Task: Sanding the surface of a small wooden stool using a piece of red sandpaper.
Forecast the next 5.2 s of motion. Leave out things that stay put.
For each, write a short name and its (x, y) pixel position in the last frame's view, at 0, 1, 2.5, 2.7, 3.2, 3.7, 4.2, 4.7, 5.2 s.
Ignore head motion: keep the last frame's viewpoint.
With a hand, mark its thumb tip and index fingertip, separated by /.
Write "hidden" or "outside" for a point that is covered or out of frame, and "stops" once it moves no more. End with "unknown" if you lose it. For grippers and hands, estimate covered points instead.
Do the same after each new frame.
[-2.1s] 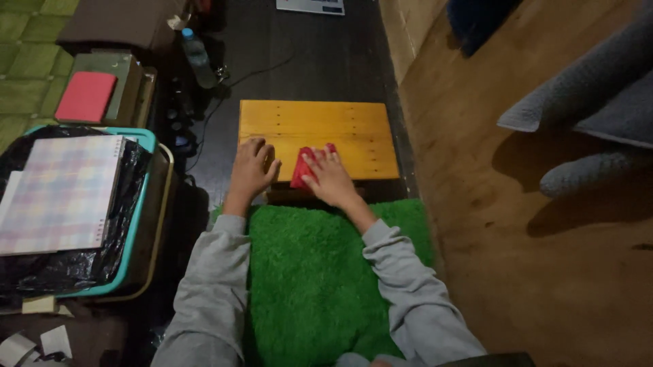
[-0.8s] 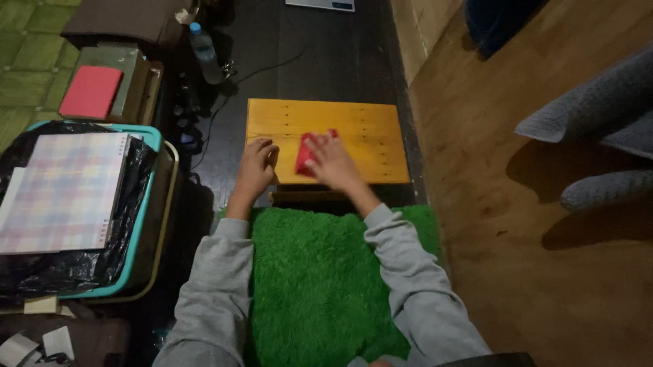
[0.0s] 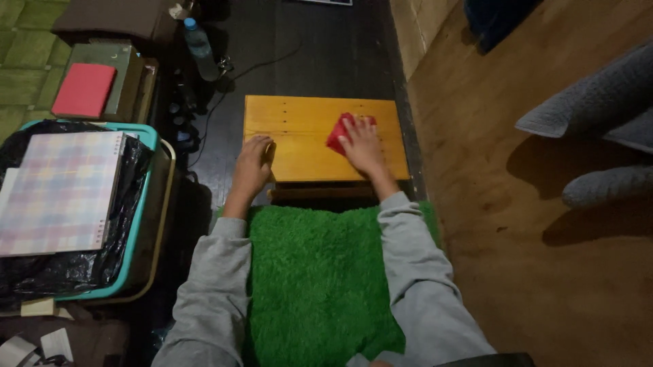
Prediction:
red sandpaper: (347, 133) (288, 147) (358, 133) (317, 137) (258, 162) (282, 135) (368, 134) (286, 143) (254, 171)
left hand: (270, 149)/(269, 141) (231, 138)/(251, 131) (268, 146)/(268, 141) (256, 141)/(265, 137) (220, 136)/(246, 131) (270, 152)/(266, 138) (219, 136)/(240, 127) stops
right hand: (339, 138)/(345, 119) (283, 157)/(286, 133) (351, 137)/(362, 118) (309, 144)/(318, 123) (252, 174)/(252, 151) (274, 147)/(278, 124) (362, 134)/(374, 119) (280, 150)/(288, 127) (248, 185)/(244, 159)

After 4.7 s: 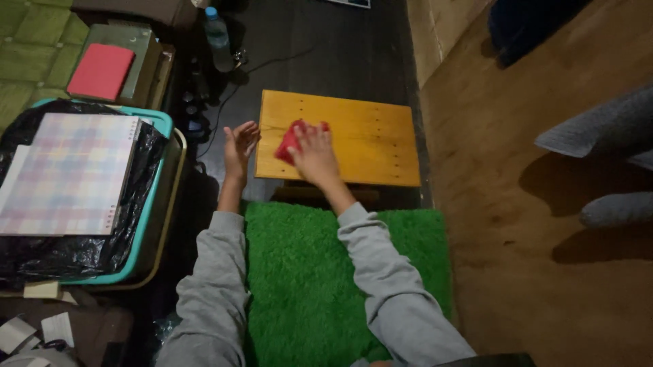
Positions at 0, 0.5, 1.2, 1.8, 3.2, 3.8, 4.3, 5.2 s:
red sandpaper: (297, 141) (264, 166) (281, 140) (385, 134) (322, 128) (382, 131) (271, 130) (353, 114)
left hand: (225, 128)/(252, 123) (227, 131)/(253, 126) (271, 148)/(266, 133) (281, 152)/(278, 144) (289, 157)/(282, 138) (289, 155)/(285, 143) (263, 137)/(263, 129) (288, 154)/(282, 136)
right hand: (291, 147)/(300, 124) (257, 180)/(255, 153) (273, 150)/(278, 124) (378, 134)/(391, 120) (315, 132)/(326, 113) (375, 131)/(390, 118) (267, 148)/(264, 121) (345, 116)/(356, 100)

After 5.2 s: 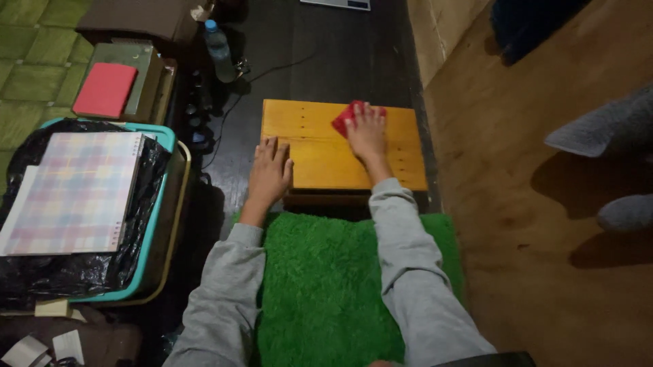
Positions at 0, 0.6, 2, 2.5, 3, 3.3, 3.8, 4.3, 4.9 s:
red sandpaper: (354, 118) (379, 125) (301, 123) (383, 125) (325, 120) (269, 131) (281, 121) (280, 115) (288, 121)
left hand: (290, 161)/(284, 143) (290, 161)/(284, 146) (276, 159)/(274, 149) (282, 164)/(282, 151) (284, 157)/(282, 150) (257, 149)/(255, 141) (278, 157)/(271, 139) (255, 145)/(256, 136) (243, 146)/(253, 138)
right hand: (346, 120)/(357, 104) (373, 125)/(385, 111) (293, 128)/(302, 108) (374, 123)/(387, 109) (316, 124)/(327, 105) (260, 144)/(265, 119) (272, 129)/(278, 108) (273, 120)/(280, 100) (281, 125)/(290, 105)

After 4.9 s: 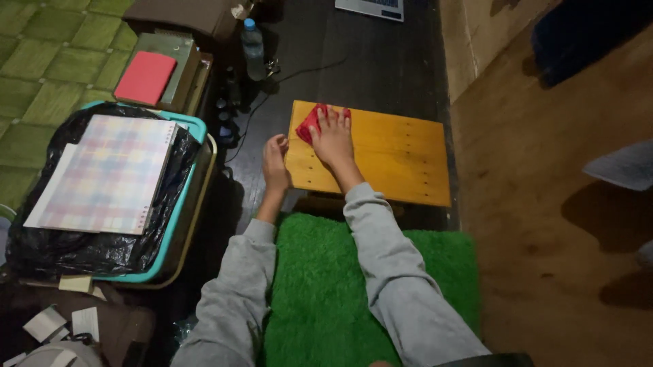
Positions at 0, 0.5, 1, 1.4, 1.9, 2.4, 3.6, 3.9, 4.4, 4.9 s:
red sandpaper: (318, 123) (321, 156) (354, 172) (419, 177) (427, 153) (402, 127) (301, 146) (306, 165) (347, 173) (416, 184)
left hand: (272, 143)/(282, 136) (259, 141)/(278, 139) (295, 153)/(292, 145) (296, 152)/(293, 144) (327, 163)/(317, 143) (322, 156)/(315, 147) (285, 146)/(281, 131) (280, 146)/(277, 131) (334, 169)/(327, 144) (339, 177)/(326, 149)
right hand: (311, 127)/(322, 108) (312, 166)/(314, 142) (347, 184)/(349, 158) (412, 183)/(419, 162) (422, 157)/(433, 139) (393, 126)/(407, 112) (296, 160)/(295, 136) (300, 182)/(295, 155) (341, 188)/(341, 161) (407, 192)/(414, 169)

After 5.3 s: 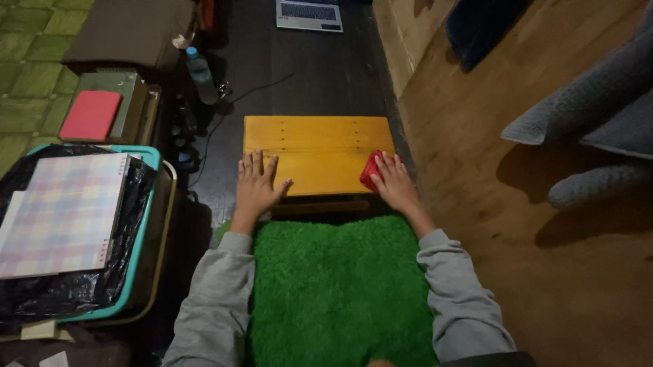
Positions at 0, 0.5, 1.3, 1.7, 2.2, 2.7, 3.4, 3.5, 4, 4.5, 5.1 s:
red sandpaper: (377, 170) (374, 149) (374, 125) (359, 125) (313, 125) (276, 129) (247, 136) (245, 141) (255, 165) (274, 170) (345, 165)
left hand: (289, 179)/(274, 154) (289, 180)/(274, 154) (288, 180)/(273, 154) (289, 181)/(273, 155) (288, 181)/(272, 156) (269, 167)/(262, 152) (224, 160)/(232, 148) (224, 160)/(230, 148) (237, 161)/(240, 152) (264, 169)/(261, 157) (274, 174)/(264, 155)
right hand: (372, 175)/(378, 154) (370, 155)/(377, 136) (366, 124)/(379, 112) (351, 125)/(365, 112) (304, 127)/(315, 110) (269, 132)/(277, 113) (241, 145)/(241, 123) (241, 150)/(240, 128) (248, 182)/(244, 160) (263, 189)/(261, 163) (337, 171)/(345, 151)

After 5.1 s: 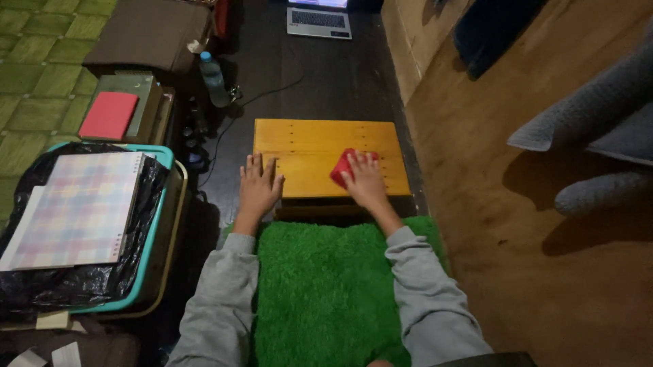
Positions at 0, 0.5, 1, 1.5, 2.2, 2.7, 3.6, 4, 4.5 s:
red sandpaper: (351, 167) (370, 163) (292, 158) (283, 150) (367, 143) (361, 141) (280, 146) (327, 135) (380, 139)
right hand: (342, 173)/(350, 154) (362, 166)/(373, 148) (283, 166)/(292, 145) (274, 161)/(275, 139) (359, 146)/(369, 130) (353, 143)/(364, 128) (271, 154)/(276, 131) (317, 140)/(326, 122) (373, 141)/(384, 126)

